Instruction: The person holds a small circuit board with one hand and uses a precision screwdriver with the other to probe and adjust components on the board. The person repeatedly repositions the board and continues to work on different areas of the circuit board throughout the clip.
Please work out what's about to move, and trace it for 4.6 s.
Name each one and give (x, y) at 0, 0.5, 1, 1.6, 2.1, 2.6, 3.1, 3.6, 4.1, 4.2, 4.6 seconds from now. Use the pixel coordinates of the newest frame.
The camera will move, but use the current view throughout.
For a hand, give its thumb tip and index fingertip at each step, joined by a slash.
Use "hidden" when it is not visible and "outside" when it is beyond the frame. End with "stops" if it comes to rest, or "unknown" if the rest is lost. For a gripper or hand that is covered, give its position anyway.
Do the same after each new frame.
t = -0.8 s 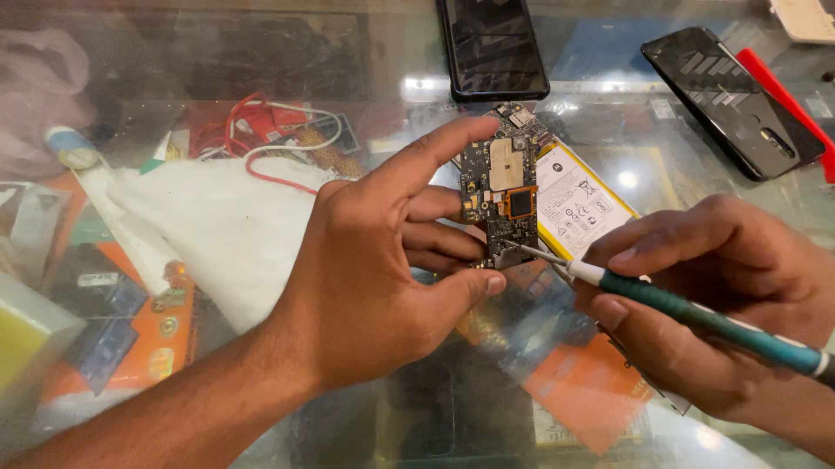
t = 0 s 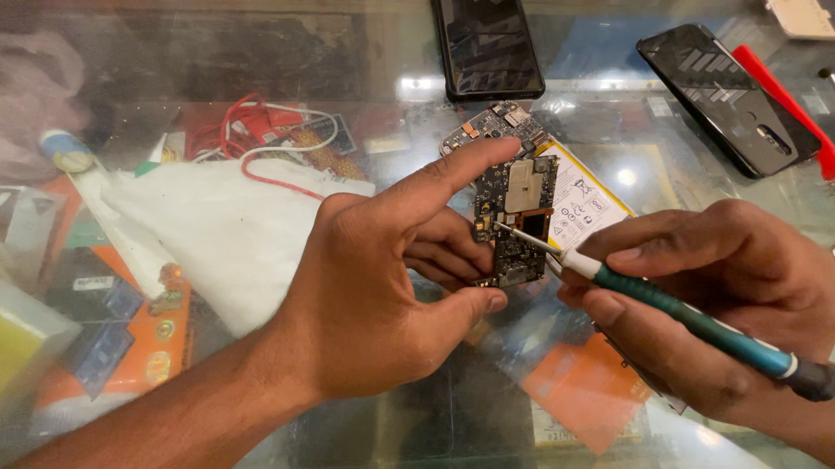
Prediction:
right hand: (610, 306)/(641, 263) (617, 306)/(654, 257) (633, 323)/(662, 282) (616, 310)/(648, 273) (615, 293)/(646, 259) (606, 295)/(638, 258) (606, 295)/(640, 263) (606, 296)/(640, 265) (603, 298)/(635, 270) (604, 291)/(640, 263) (603, 288)/(635, 262)

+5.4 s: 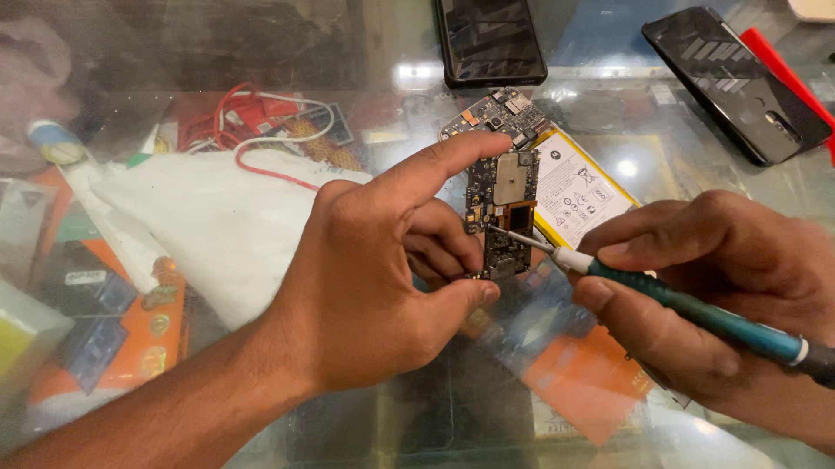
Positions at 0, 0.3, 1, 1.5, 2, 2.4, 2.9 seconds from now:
small black circuit board: (504, 214) (500, 218) (495, 222) (497, 219) (482, 215) (471, 206) (467, 210)
teal precision screwdriver with white collar: (665, 297) (658, 321) (615, 336) (660, 354) (683, 383) (735, 410) (829, 324)
left hand: (482, 288)/(500, 141) (473, 290)/(502, 149) (479, 289)/(498, 155) (478, 290)/(498, 153) (475, 292)/(471, 161) (473, 272)/(438, 158) (472, 269)/(437, 166)
right hand: (601, 295)/(628, 262) (589, 302)/(608, 267) (551, 305)/(581, 275) (597, 331)/(626, 289) (668, 363)/(666, 340) (605, 338)/(607, 316) (750, 254)/(613, 197)

